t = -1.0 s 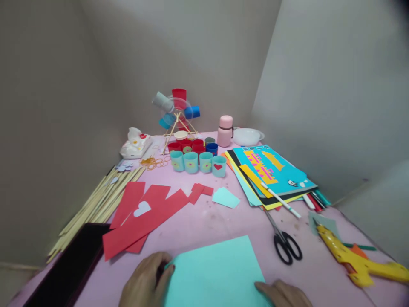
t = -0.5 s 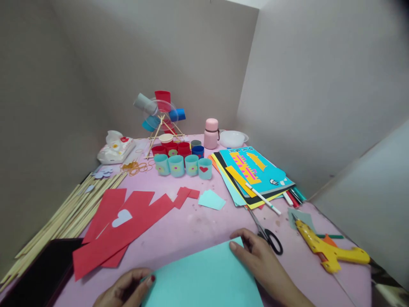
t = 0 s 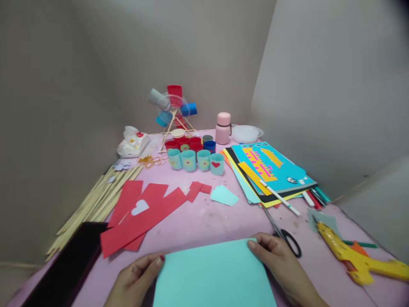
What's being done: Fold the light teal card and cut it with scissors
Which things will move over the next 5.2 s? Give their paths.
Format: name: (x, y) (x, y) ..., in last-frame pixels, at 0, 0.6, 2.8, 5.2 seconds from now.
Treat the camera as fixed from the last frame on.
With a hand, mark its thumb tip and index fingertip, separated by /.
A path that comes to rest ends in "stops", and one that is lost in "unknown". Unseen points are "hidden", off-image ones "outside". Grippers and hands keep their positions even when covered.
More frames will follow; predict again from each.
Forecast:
light teal card: (212, 280) (214, 286) (211, 280) (212, 268)
left hand: (166, 257)/(168, 266) (165, 265)/(165, 257) (164, 256)/(162, 247) unknown
right hand: (247, 241)/(252, 255) (248, 249)/(242, 253) (246, 242)/(253, 261) (246, 238)/(251, 249)

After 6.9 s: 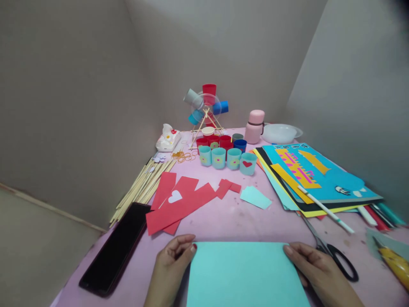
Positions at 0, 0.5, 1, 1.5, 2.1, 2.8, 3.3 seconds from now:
light teal card: (244, 278) (242, 262) (242, 269) (244, 279) (245, 279) (241, 272) (244, 280)
right hand: (281, 246)/(291, 267) (282, 237)/(286, 254) (283, 239)/(288, 259) (282, 246)/(288, 268) (282, 247)/(287, 267) (283, 245)/(288, 263) (281, 252)/(282, 263)

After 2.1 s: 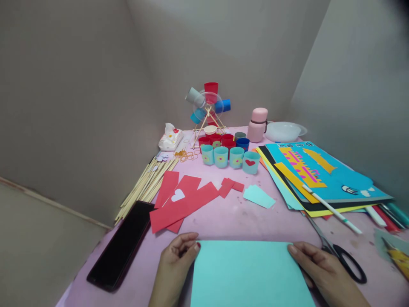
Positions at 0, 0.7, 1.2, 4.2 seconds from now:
light teal card: (249, 277) (245, 271) (248, 279) (259, 277)
left hand: (201, 242)/(196, 238) (200, 241)/(195, 235) (199, 258)/(204, 244) unknown
right hand: (287, 246)/(293, 266) (289, 244)/(294, 262) (287, 251)/(287, 263) (290, 249)/(289, 257)

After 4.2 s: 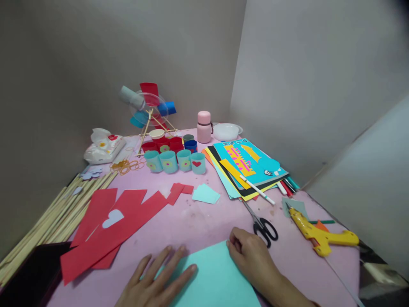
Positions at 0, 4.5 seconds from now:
light teal card: (208, 283) (195, 299)
right hand: (233, 242)/(233, 249) outside/(203, 298)

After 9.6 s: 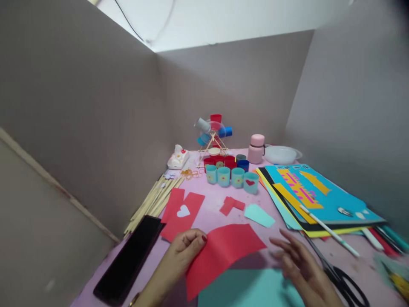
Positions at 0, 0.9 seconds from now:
long red paper strip: (222, 251) outside
left hand: (206, 234)/(205, 249) outside

